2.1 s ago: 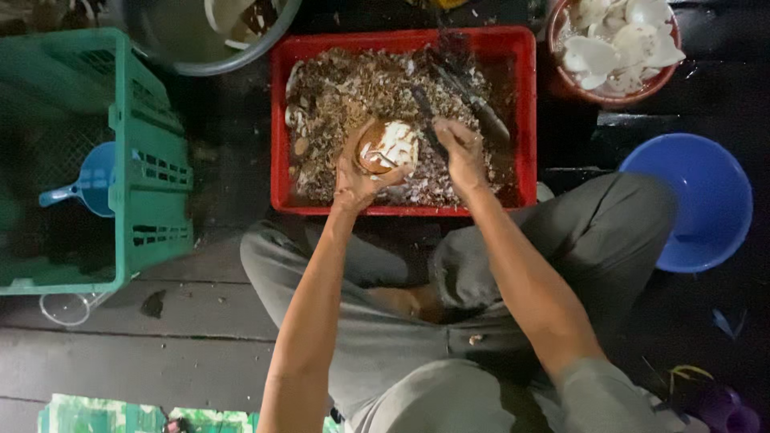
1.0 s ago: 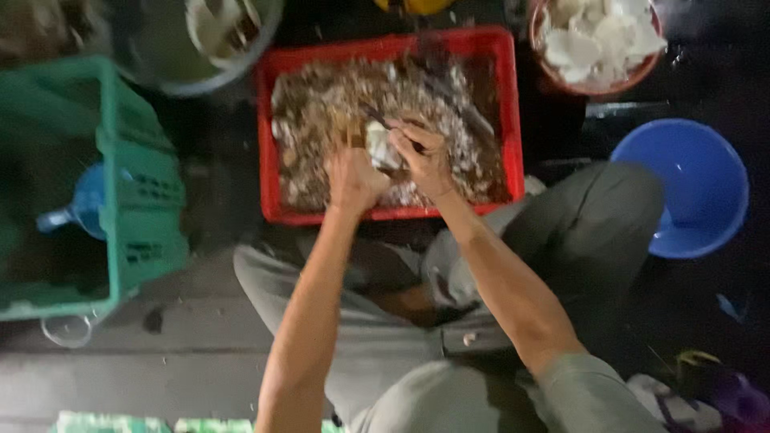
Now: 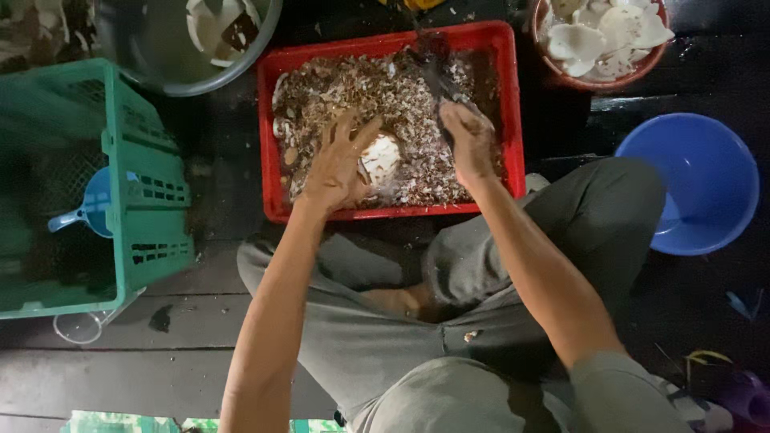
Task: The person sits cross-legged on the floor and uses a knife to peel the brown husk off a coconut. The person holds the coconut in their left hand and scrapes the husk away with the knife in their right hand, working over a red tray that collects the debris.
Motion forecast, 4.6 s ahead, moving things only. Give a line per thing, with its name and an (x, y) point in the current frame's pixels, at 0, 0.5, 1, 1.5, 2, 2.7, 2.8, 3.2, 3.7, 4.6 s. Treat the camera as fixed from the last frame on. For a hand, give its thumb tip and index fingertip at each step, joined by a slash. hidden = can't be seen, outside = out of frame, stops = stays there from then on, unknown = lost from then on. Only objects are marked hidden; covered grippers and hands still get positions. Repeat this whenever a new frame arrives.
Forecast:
coconut: (378, 159) (374, 151) (364, 148) (364, 150) (369, 149) (371, 146) stops
small dark paring knife: (443, 111) (419, 107) (412, 108) (410, 111) (408, 114) (408, 129) (422, 133) (430, 139) stops
large cleaver knife: (456, 93) (456, 93) (456, 93) (456, 93) (456, 93) (456, 93) (456, 93) (453, 91) (420, 96) (426, 107)
left hand: (378, 193)/(381, 115) (399, 179)/(331, 103) (384, 177)/(345, 117) (390, 176)/(348, 112) (387, 149)/(356, 114) (401, 175)/(353, 106) (398, 174)/(360, 112) (397, 168)/(356, 120) (397, 165)/(351, 121) (401, 166)/(352, 125)
right hand: (451, 115)/(443, 110) (427, 118)/(423, 123) (424, 123)/(419, 115) (419, 122)/(415, 116) (413, 122)/(414, 134) (410, 139)/(410, 125) (424, 125)/(423, 125) (468, 119)/(473, 96) (448, 133)/(449, 121) (453, 128)/(457, 125)

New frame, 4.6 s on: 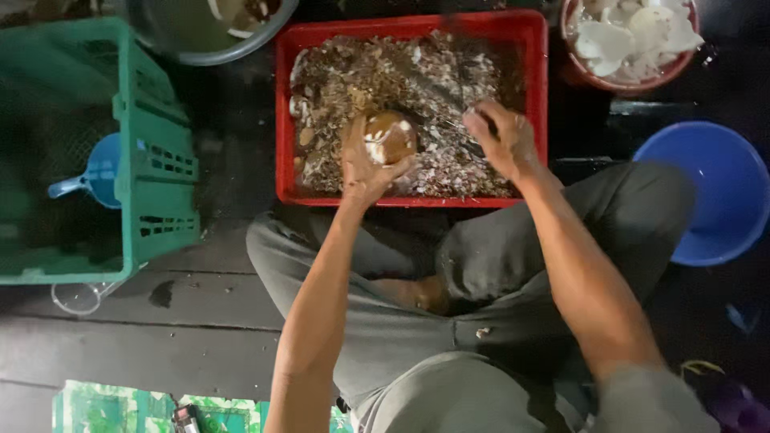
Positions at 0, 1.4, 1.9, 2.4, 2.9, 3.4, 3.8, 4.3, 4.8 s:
small dark paring knife: (448, 132) (448, 132) (448, 132) (376, 122) (382, 129) (375, 145) (393, 121) (400, 116) (384, 121)
large cleaver knife: (448, 99) (478, 86) stops
left hand: (414, 158)/(367, 113) (408, 179)/(362, 96) (409, 174)/(378, 104) (419, 174)/(393, 107) (416, 170)/(383, 110) (417, 164)/(369, 116) (418, 166)/(362, 122) (420, 150)/(363, 108) (423, 153)/(376, 107)
right hand: (469, 122)/(473, 119) (462, 144)/(456, 108) (426, 145)/(432, 117) (394, 125)/(395, 123) (389, 130)/(388, 129) (388, 137)/(383, 135) (390, 131)/(388, 131) (397, 119)/(399, 123) (392, 125)/(394, 129)

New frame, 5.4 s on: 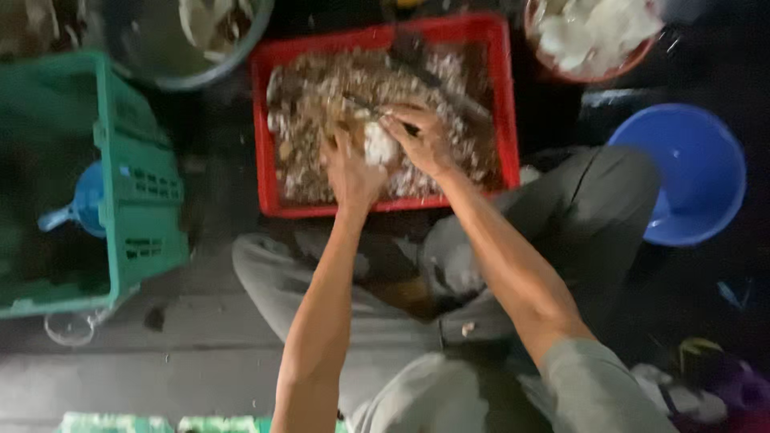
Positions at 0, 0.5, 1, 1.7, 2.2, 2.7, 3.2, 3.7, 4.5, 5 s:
coconut: (374, 142) (374, 146) (367, 152) (361, 159) (365, 151) (372, 133) (365, 141) (361, 143) (369, 138) (365, 144)
small dark paring knife: (380, 113) (390, 120) (386, 130) (341, 142) (353, 137) (383, 126) (404, 118) (356, 131) (373, 114) (384, 116)
left hand: (390, 158)/(331, 116) (398, 163)/(329, 128) (397, 170)/(325, 112) (388, 159)/(356, 120) (392, 169)/(353, 125) (392, 153)/(330, 102) (394, 170)/(320, 101) (387, 166)/(351, 117) (394, 162)/(340, 114) (386, 166)/(329, 111)
right hand: (382, 130)/(379, 120) (385, 136)/(380, 134) (394, 137)/(392, 135) (356, 138)/(353, 134) (369, 140)/(365, 131) (385, 134)/(378, 124) (415, 125)/(407, 119) (371, 136)/(367, 129) (371, 122)/(368, 122) (382, 126)/(380, 131)

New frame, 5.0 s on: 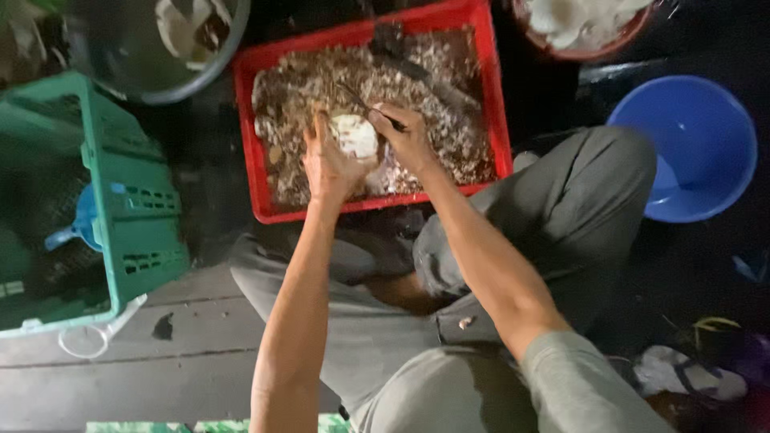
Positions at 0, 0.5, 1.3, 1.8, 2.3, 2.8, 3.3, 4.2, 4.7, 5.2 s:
small dark paring knife: (371, 107) (362, 111) (397, 102) (363, 109) (369, 99) (383, 109) (393, 104) (361, 105) (372, 108) (375, 117)
left hand: (376, 160)/(313, 106) (378, 155)/(310, 105) (380, 159)/(305, 91) (385, 149)/(350, 122) (380, 148)/(328, 101) (383, 142)/(322, 93) (377, 162)/(309, 100) (385, 165)/(347, 106) (385, 155)/(319, 106) (379, 149)/(324, 104)
right hand: (368, 117)/(367, 123) (364, 121)/(362, 124) (404, 118)/(398, 117) (363, 119)/(362, 117) (369, 114)/(365, 108) (379, 113)/(371, 109) (402, 110)/(397, 103) (368, 112)/(363, 106) (371, 113)/(368, 122) (376, 112)/(370, 116)

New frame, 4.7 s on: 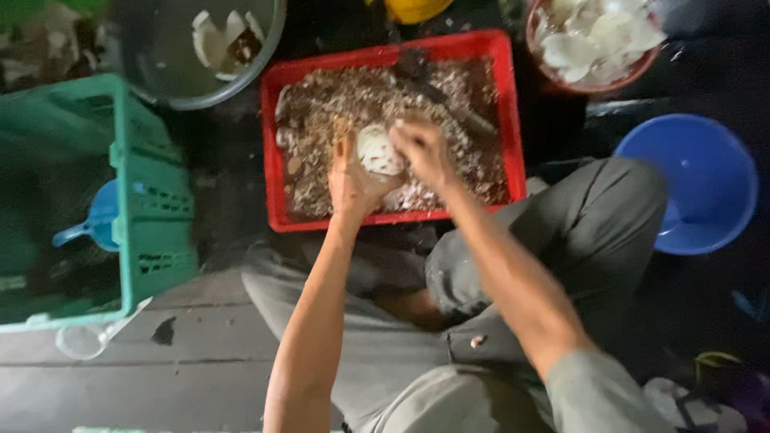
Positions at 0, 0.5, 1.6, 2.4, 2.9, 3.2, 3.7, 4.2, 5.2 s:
coconut: (379, 150) (379, 147) (379, 146) (373, 150) (372, 145) (383, 143) (380, 133) (370, 145) (378, 147)
small dark paring knife: (397, 127) (399, 136) (402, 132) (368, 148) (382, 144) (403, 138) (400, 125) (368, 135) (408, 136)
left hand: (405, 173)/(347, 120) (398, 166)/(350, 120) (398, 177)/(343, 121) (399, 161)/(364, 119) (400, 168)/(353, 121) (406, 182)/(368, 123) (409, 164)/(352, 112) (396, 169)/(358, 142) (404, 159)/(367, 120)
right hand: (396, 132)/(391, 140) (401, 131)/(394, 135) (402, 141)/(397, 134) (386, 150)/(384, 146) (392, 141)/(391, 135) (398, 136)/(391, 137) (399, 148)/(401, 155) (379, 150)/(376, 148) (409, 139)/(402, 137)

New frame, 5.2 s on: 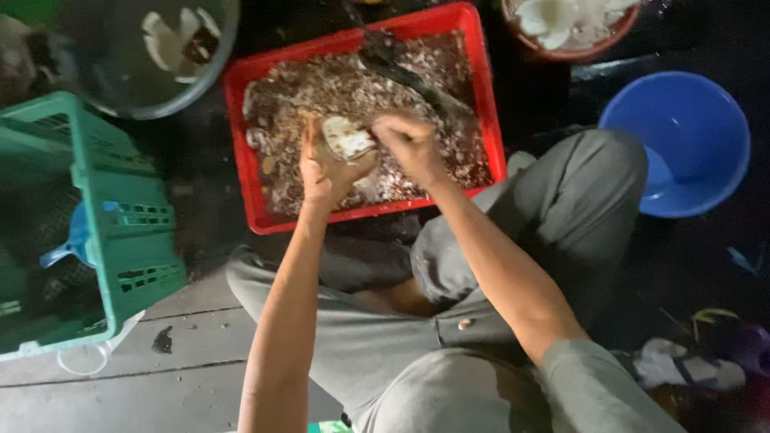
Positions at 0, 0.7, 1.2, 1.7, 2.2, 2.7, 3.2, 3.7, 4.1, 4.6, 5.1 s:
small dark paring knife: (377, 124) (364, 108) (364, 120) (367, 138) (353, 114) (392, 108) (329, 133) (355, 126) (390, 104) (397, 101) (320, 121)
left hand: (375, 149)/(333, 113) (378, 158)/(331, 113) (373, 164)/(306, 111) (376, 164)/(341, 116) (381, 170)/(333, 119) (381, 168)/(322, 98) (367, 147)/(342, 120) (378, 157)/(326, 114) (380, 157)/(313, 95) (379, 179)/(323, 99) (312, 123)/(327, 116)
right hand: (377, 127)/(371, 126) (356, 121)/(353, 124) (359, 127)/(356, 119) (365, 136)/(360, 126) (350, 124)/(347, 116) (398, 120)/(394, 111) (351, 138)/(351, 131) (363, 129)/(358, 115) (394, 115)/(387, 108) (403, 110)/(400, 99) (341, 128)/(341, 121)

